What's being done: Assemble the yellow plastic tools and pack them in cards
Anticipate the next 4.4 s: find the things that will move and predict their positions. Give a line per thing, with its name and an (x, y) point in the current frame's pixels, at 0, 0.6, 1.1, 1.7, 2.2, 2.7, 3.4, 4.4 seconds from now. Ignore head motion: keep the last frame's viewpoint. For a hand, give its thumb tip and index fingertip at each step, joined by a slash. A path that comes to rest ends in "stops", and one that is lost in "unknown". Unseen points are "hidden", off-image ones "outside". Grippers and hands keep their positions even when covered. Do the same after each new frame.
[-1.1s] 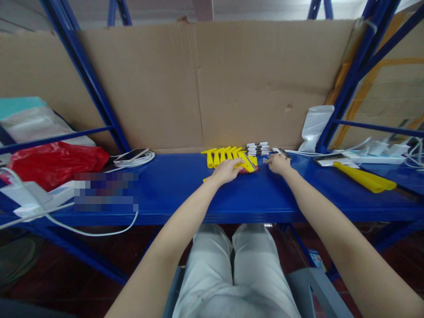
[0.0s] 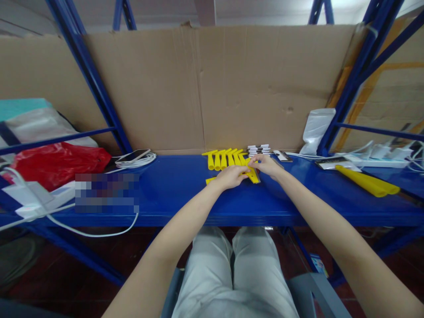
yellow plastic scraper tool: (246, 172) (246, 172) (245, 171) (243, 167) (243, 165) (241, 166) (241, 166) (224, 165)
left hand: (247, 176)/(251, 172) (247, 176)/(251, 172) (247, 175)/(250, 172) (243, 169)/(244, 163) (238, 171)/(244, 158) (236, 171)/(240, 157) (235, 171)/(240, 157) (231, 159)/(235, 154)
right hand: (248, 164)/(250, 166) (249, 163)/(249, 165) (248, 162)/(249, 160) (243, 163)/(251, 167) (242, 162)/(251, 165) (262, 156)/(259, 158) (271, 165)/(268, 165) (269, 169)/(264, 168)

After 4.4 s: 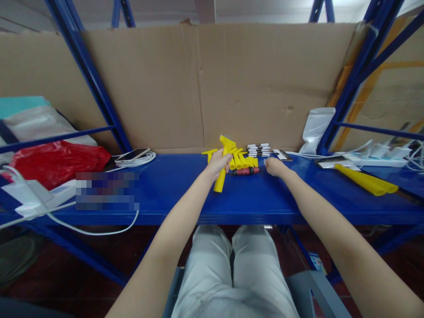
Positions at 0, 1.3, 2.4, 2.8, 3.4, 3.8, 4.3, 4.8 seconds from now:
yellow plastic scraper tool: (224, 164) (228, 178) (226, 178) stops
red and black screwdriver: (244, 171) (244, 171) (244, 171) (245, 170) (265, 154) (267, 150) stops
left hand: (231, 158)/(234, 153) (241, 171)/(240, 166) (237, 166)/(236, 162) (234, 164)/(230, 160) (232, 167)/(230, 162) stops
right hand: (269, 168)/(263, 168) (244, 163)/(249, 159) (248, 168)/(249, 167) (247, 171)/(255, 171) (280, 134)/(284, 144) (286, 133)/(288, 143) (284, 133)/(284, 142) (277, 137)/(279, 138)

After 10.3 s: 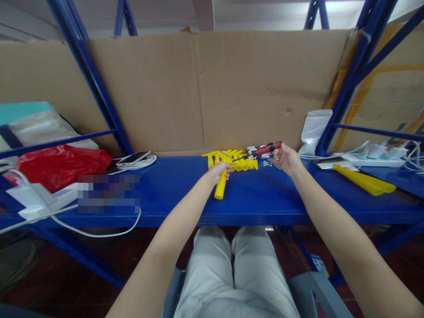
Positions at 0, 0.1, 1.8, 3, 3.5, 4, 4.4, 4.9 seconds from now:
red and black screwdriver: (262, 150) (262, 150) (261, 153) (262, 152) (262, 151) (262, 155) (265, 157) (260, 163)
right hand: (278, 137)/(279, 147) (278, 137)/(280, 147) (274, 138)/(279, 149) (272, 141)/(273, 145) (271, 143)/(277, 148) (270, 142)/(276, 150) (275, 142)/(279, 151) (266, 149)/(271, 156)

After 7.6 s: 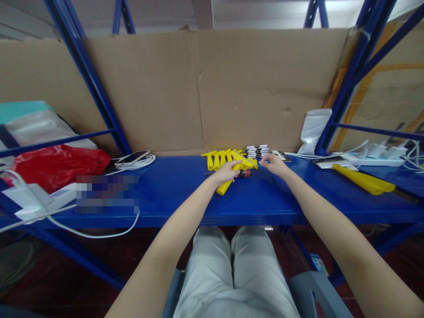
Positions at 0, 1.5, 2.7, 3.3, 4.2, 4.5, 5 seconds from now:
left hand: (240, 172)/(242, 160) (237, 171)/(245, 158) (238, 167)/(234, 149) (242, 171)/(237, 152) (244, 173)/(240, 155) stops
right hand: (259, 162)/(261, 164) (250, 160)/(253, 162) (271, 166)/(266, 164) (270, 166)/(267, 167) (270, 167)/(266, 169) (271, 168)/(266, 169) (261, 160)/(259, 161)

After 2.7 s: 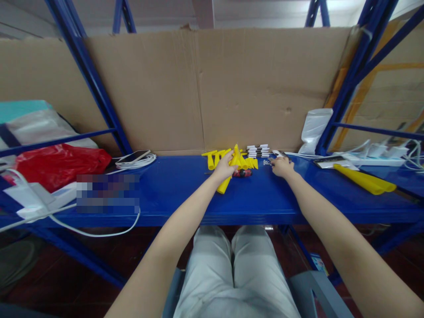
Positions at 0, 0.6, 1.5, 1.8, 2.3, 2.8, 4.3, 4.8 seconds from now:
yellow plastic scraper tool: (229, 174) (232, 174) (233, 176) (233, 176) (234, 177) stops
left hand: (238, 167)/(234, 148) (242, 170)/(237, 152) (244, 173)/(241, 154) (245, 173)/(241, 154) (245, 173)/(242, 156) (247, 176)/(246, 159) (247, 178)/(249, 159) (248, 176)/(249, 156)
right hand: (272, 166)/(266, 164) (271, 165)/(267, 167) (270, 166)/(267, 169) (271, 168)/(266, 169) (262, 159)/(259, 161) (250, 159)/(251, 161) stops

